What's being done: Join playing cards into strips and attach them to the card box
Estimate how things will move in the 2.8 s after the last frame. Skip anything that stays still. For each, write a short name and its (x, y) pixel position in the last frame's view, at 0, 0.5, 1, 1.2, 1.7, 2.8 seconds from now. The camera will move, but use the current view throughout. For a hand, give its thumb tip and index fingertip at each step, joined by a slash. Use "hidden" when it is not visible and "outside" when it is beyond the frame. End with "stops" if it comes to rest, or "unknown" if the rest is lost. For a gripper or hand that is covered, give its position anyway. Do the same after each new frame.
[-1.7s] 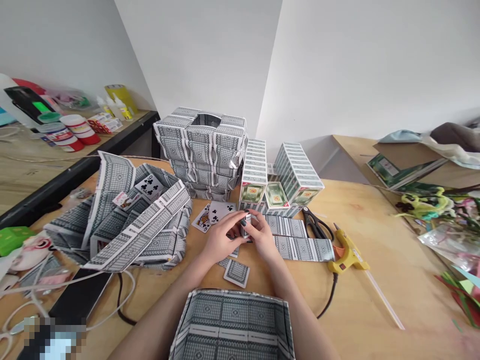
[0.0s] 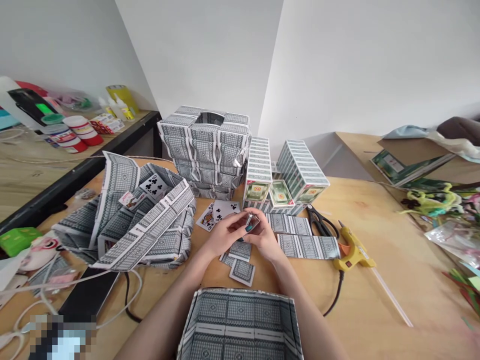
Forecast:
folded playing cards: (252, 223) (248, 223) (247, 222) (245, 221) (247, 222) (243, 219)
right hand: (242, 238)/(248, 210) (252, 223)/(252, 207) (255, 217)/(250, 225) (253, 219)/(247, 222) (253, 219)/(245, 220) (250, 224)/(246, 221)

